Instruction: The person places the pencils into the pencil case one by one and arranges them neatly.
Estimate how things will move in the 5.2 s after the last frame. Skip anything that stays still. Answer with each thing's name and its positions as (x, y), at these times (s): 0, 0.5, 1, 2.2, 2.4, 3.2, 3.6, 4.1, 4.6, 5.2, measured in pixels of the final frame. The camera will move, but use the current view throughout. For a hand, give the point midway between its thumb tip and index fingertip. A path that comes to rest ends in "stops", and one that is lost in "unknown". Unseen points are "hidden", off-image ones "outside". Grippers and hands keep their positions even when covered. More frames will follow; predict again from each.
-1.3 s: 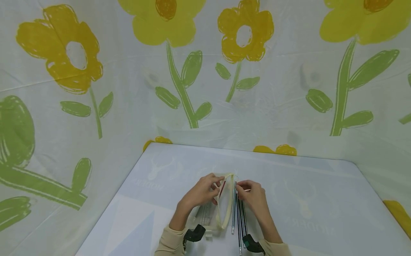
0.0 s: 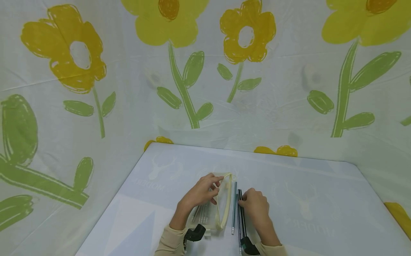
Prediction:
black patterned pencil: (241, 218) (242, 218) (241, 217) (238, 212) (236, 210) (229, 204) (229, 202) (227, 199) hidden hidden
right hand: (240, 204) (240, 202) (241, 201) (236, 191) (233, 189) (230, 187) (231, 186) (230, 186) (231, 186) (241, 202)

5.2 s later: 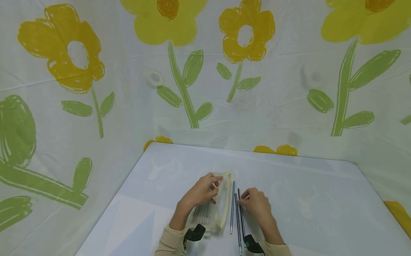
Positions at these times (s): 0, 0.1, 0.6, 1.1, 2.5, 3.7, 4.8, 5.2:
dark patterned pencil: (242, 217) (242, 217) (242, 217) (242, 216) (231, 204) hidden hidden hidden
right hand: (241, 202) (241, 203) (240, 204) (239, 204) (229, 190) (227, 187) (231, 203) (233, 204)

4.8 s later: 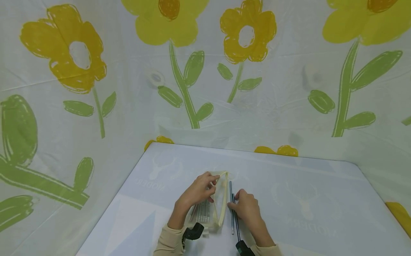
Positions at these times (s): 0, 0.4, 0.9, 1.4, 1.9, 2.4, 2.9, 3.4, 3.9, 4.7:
light blue pencil: (232, 208) (234, 205) (235, 204) (237, 200) (233, 200) (228, 199) (225, 198) hidden hidden hidden
right hand: (232, 203) (233, 205) (235, 203) (236, 197) (231, 197) (225, 192) (224, 191) (224, 191) (232, 203) (234, 210)

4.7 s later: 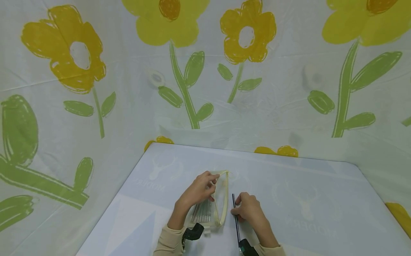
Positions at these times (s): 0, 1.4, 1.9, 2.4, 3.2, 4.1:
translucent pencil case with yellow zipper: (210, 203) (212, 206) (216, 208) stops
dark blue pencil: (236, 223) (230, 204) (230, 203) (227, 204) hidden hidden
left hand: (217, 182) (221, 184) (225, 186) (225, 186) (224, 186) (230, 191)
right hand: (234, 210) (229, 190) (230, 189) (230, 188) (221, 204) (232, 191)

